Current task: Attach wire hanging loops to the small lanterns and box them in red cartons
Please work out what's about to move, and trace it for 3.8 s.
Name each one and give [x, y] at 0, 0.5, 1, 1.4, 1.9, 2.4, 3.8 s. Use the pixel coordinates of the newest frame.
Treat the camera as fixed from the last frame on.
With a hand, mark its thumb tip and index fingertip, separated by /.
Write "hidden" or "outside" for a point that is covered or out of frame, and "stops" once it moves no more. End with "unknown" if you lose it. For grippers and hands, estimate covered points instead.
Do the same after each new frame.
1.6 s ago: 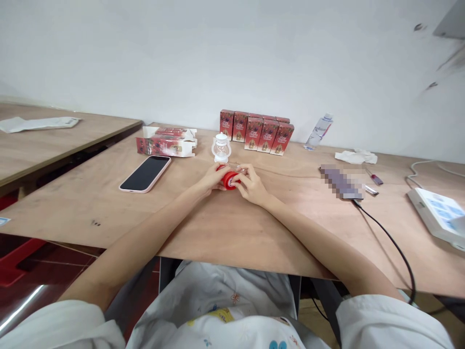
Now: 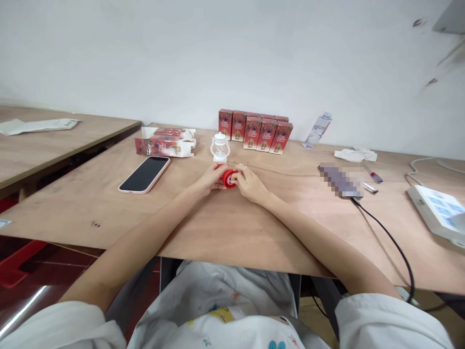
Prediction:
small red lantern: [228, 177] [228, 176] [227, 169] [225, 168] stops
left hand: [232, 168]/[229, 168] [231, 167]/[230, 167] [224, 159]/[228, 164] [220, 158]/[218, 161] [221, 158]/[217, 161] [221, 158]/[217, 161] [217, 155]/[217, 158]
right hand: [232, 180]/[230, 180] [234, 179]/[231, 180] [246, 164]/[245, 166] [255, 172]/[251, 168] [281, 317]/[267, 314] [267, 332]/[255, 322] [241, 168]/[244, 167]

